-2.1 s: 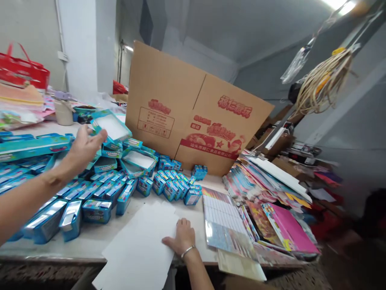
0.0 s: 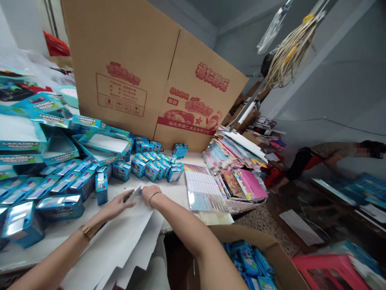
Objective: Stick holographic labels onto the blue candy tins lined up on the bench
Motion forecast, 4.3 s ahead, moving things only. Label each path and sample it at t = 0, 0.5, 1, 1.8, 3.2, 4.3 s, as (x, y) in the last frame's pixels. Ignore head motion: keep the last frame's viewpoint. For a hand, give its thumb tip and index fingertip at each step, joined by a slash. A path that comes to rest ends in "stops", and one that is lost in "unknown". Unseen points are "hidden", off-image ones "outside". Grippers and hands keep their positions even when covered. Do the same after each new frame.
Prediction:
blue cardboard display tray: (112, 242) (123, 239) (130, 232) (144, 229) (127, 249) (133, 247)
left hand: (135, 197)/(138, 191) (137, 221)/(141, 206) unknown
right hand: (135, 198)/(138, 192) (146, 209)/(145, 202) (145, 212)/(145, 211) (150, 198)/(150, 191) (140, 207)/(142, 207) (140, 214)/(140, 205)

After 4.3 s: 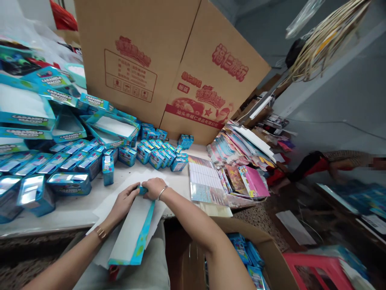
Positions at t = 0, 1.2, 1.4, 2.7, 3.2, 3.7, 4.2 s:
blue cardboard display tray: (134, 227) (133, 230) (136, 228) (124, 221) (128, 216) (130, 217) (134, 205)
left hand: (140, 188)/(141, 184) (139, 189)/(140, 184) (141, 190)/(141, 185) (128, 204)/(133, 197) (126, 210)/(129, 202) (118, 205)/(124, 209) (120, 219)/(124, 213)
right hand: (142, 199)/(143, 190) (146, 193)/(145, 190) (146, 190)/(145, 189) unknown

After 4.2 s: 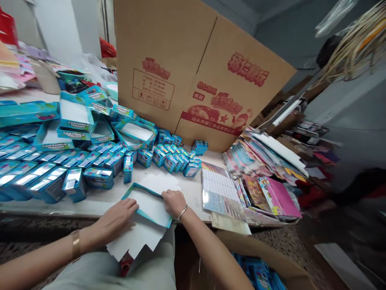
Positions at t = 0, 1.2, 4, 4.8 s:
blue cardboard display tray: (148, 205) (95, 108) stops
blue cardboard display tray: (139, 238) (139, 238) (153, 211) (150, 222)
left hand: (134, 216)/(138, 211) (103, 216)/(105, 206) unknown
right hand: (165, 201)/(163, 199) (153, 147)/(156, 145) (176, 174)/(173, 175) (155, 185)/(156, 183)

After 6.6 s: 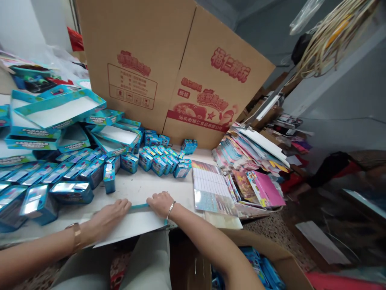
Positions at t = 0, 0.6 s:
blue cardboard display tray: (133, 224) (160, 211)
left hand: (123, 213)/(131, 213) (139, 196)/(130, 180)
right hand: (151, 207)/(151, 204) (169, 204)/(168, 186)

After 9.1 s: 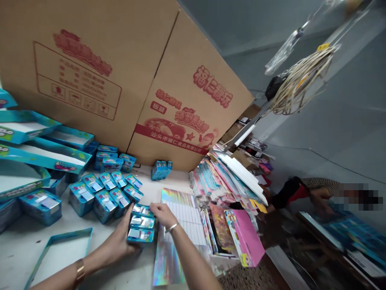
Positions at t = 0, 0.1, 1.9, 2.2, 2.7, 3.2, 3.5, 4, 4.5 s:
bunch of three blue candy tins: (142, 223) (142, 225) (43, 266) (75, 236) stops
bunch of three blue candy tins: (106, 205) (106, 205) (112, 212) (121, 223) outside outside outside outside outside
right hand: (150, 203)/(146, 209) (161, 207)/(149, 203) (99, 220)/(124, 188) (115, 243)/(128, 194) outside/(113, 271) outside outside/(106, 281) outside/(91, 255) (81, 268)/(87, 250)

